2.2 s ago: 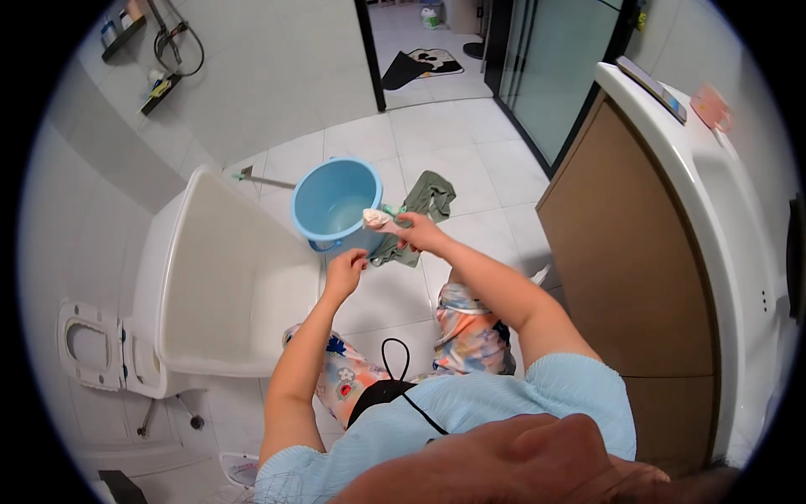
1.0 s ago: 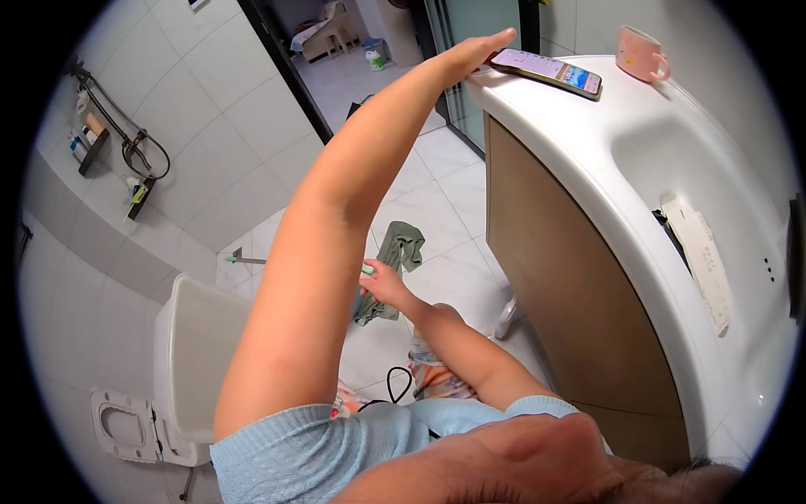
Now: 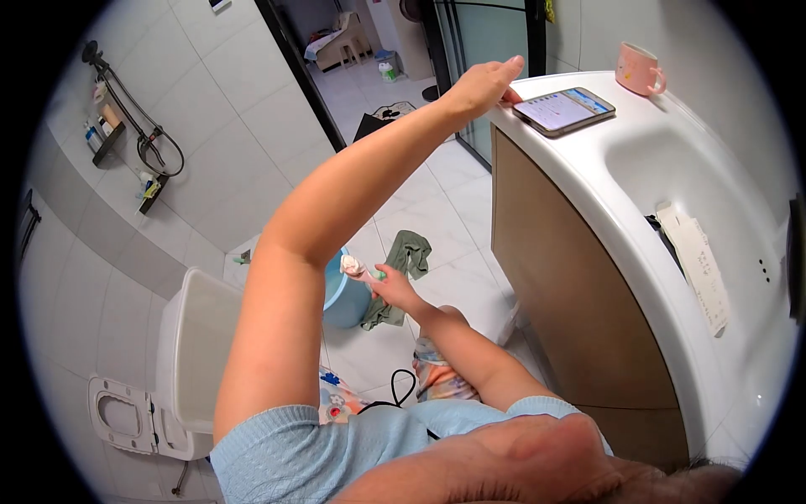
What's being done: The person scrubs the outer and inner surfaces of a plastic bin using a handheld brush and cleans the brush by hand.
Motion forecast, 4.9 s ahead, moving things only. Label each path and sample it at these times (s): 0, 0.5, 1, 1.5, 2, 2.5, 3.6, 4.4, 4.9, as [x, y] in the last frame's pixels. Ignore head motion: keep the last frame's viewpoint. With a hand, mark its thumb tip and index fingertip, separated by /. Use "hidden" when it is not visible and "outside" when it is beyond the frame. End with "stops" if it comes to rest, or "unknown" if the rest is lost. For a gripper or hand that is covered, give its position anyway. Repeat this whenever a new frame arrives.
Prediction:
pink scrub brush: [360, 272] [360, 273] [365, 261] [359, 261] [314, 302] [290, 330] [297, 333] stops
smartphone: [563, 111] [572, 122] [572, 122] [572, 122] [572, 122] [572, 122] hidden [590, 127] [537, 111]
left hand: [521, 61]/[514, 75] [469, 95]/[467, 95] [340, 222]/[345, 224] [300, 266]/[326, 264] [324, 302]/[329, 300] [295, 330]/[298, 329] stops
right hand: [374, 285]/[377, 265] [372, 286]/[376, 267] [373, 273]/[383, 258] [372, 268]/[367, 267] [330, 309]/[332, 289] [365, 262]/[367, 237] [536, 115]/[594, 89] [580, 138]/[617, 117] [525, 159]/[573, 109]

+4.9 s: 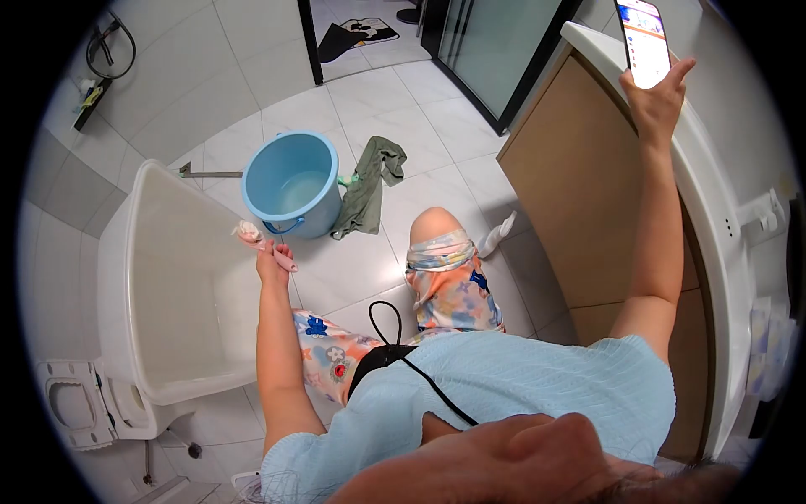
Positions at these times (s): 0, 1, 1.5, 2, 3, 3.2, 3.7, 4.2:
pink scrub brush: [262, 243] [267, 247] [287, 229] [289, 229] [290, 194] [285, 185] [269, 191] [265, 201]
smartphone: [645, 42] [464, 182] [461, 209] [460, 211] stops
left hand: [267, 243]/[271, 240] [271, 245]/[276, 246] [291, 229]/[294, 233] [293, 229]/[295, 233] [297, 200]/[301, 195] [288, 190]/[296, 183] [203, 239]/[181, 210] [129, 282]/[111, 262]
right hand: [630, 71]/[693, 60] [461, 199]/[486, 174] [455, 220]/[478, 202] [453, 223]/[474, 206] [373, 176]/[363, 169] [308, 204]/[296, 207] [282, 207]/[278, 213] [275, 213]/[271, 220]

